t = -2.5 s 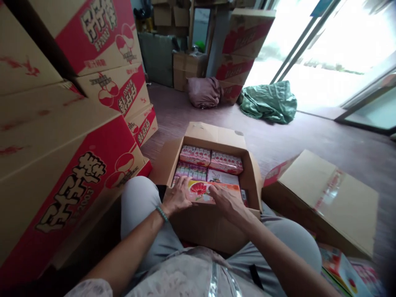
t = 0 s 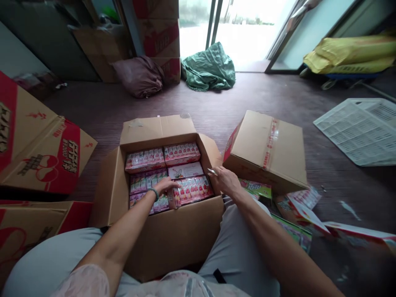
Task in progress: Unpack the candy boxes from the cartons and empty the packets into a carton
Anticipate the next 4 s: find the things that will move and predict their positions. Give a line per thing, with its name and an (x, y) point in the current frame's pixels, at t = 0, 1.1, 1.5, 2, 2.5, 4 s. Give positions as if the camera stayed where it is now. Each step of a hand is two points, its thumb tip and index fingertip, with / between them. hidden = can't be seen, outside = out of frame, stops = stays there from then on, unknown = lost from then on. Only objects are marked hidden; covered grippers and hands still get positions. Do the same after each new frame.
orange grapefruit candy box: (192, 191) (162, 218) (164, 220) (168, 220) (171, 218) hidden
small silver knife: (213, 172) hidden hidden hidden hidden (200, 167)
left hand: (183, 185)/(176, 183) (155, 241)/(140, 214) (158, 240)/(145, 213) (156, 238)/(144, 214) (157, 237)/(145, 214) (141, 169)/(136, 174)
right hand: (210, 173)/(212, 173) (169, 217)/(170, 216) (169, 223)/(168, 222) (163, 228)/(163, 223) (176, 218)/(176, 215) (194, 172)/(199, 169)

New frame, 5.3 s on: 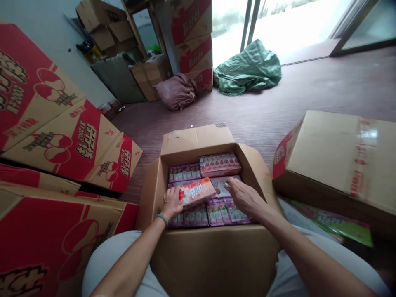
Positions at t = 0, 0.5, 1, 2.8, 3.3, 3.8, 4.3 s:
orange grapefruit candy box: (196, 192) (212, 212) (214, 208) outside stops
orange grapefruit candy box: (220, 164) (220, 164) (220, 164) (218, 165) (226, 179) (217, 196) (221, 196)
small silver knife: (228, 184) hidden hidden (242, 197) (248, 189) (211, 199) hidden
left hand: (184, 201)/(182, 189) (189, 216)/(189, 202) (189, 218)/(189, 203) (213, 169)/(201, 162) (213, 190)/(207, 171) (204, 213)/(197, 192) (204, 206)/(198, 193)
right hand: (228, 188)/(227, 189) (194, 214)/(195, 215) unknown

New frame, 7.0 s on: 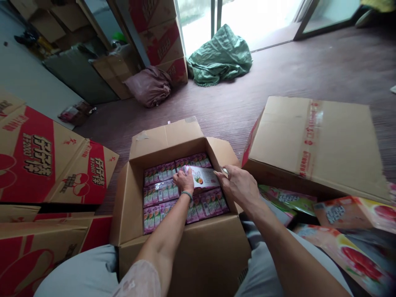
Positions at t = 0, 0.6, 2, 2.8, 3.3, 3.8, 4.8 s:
purple passion fruit candy box: (201, 177) (190, 200) (189, 225) (361, 231) (391, 247) stops
purple passion fruit candy box: (207, 205) (207, 205) (207, 205) (207, 205) (207, 205) (207, 206) (188, 241)
small silver knife: (225, 172) (218, 172) hidden hidden (288, 190) (227, 179) hidden
right hand: (219, 171)/(222, 172) (213, 172)/(214, 166) (206, 227)/(205, 212) outside (266, 185)/(272, 180) (218, 177)/(222, 178) (147, 272)/(152, 265)

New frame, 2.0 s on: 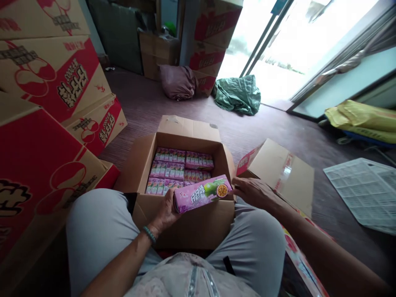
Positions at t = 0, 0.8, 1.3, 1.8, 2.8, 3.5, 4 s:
purple passion fruit candy box: (203, 194) (296, 226) (306, 236) stops
purple passion fruit candy box: (200, 194) (200, 194) (200, 194) (201, 194) (207, 200) (205, 198) (207, 178)
small silver knife: hidden hidden (278, 187) (241, 172) hidden hidden (226, 179)
left hand: (185, 207)/(179, 190) (184, 186)/(181, 180) (205, 180)/(194, 176) (204, 190)/(197, 181) (187, 204)/(184, 185) (187, 203)/(184, 185) (183, 192)/(173, 172)
right hand: (231, 190)/(229, 183) (314, 233)/(315, 227) (266, 181)/(268, 181) (237, 168)/(235, 171) (191, 202)/(189, 202) (249, 198)/(248, 202) (223, 193)/(231, 179)

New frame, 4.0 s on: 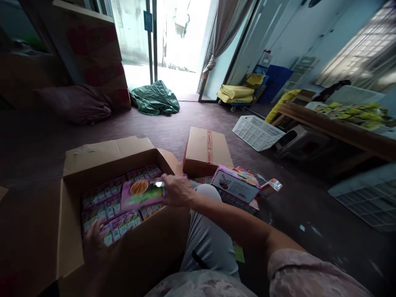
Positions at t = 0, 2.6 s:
purple passion fruit candy box: (147, 192) (211, 166)
purple passion fruit candy box: (102, 214) (154, 185)
small silver knife: (159, 184) (171, 168)
left hand: (123, 228)/(102, 214) (146, 180)/(141, 185)
right hand: (161, 198)/(164, 181) (169, 169)/(169, 170)

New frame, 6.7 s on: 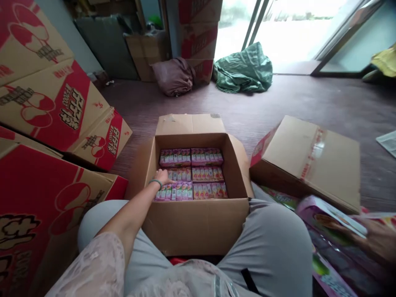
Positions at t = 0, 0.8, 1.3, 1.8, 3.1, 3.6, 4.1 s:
purple passion fruit candy box: (174, 192) (181, 188) (191, 175) (201, 207) (210, 190) (365, 251) (326, 204)
small silver knife: hidden (222, 161) (214, 167) hidden (221, 184) (245, 174) (268, 165)
left hand: (179, 182)/(167, 175) (180, 188)/(171, 186) (179, 187)/(176, 170) (187, 218)/(179, 195) unknown

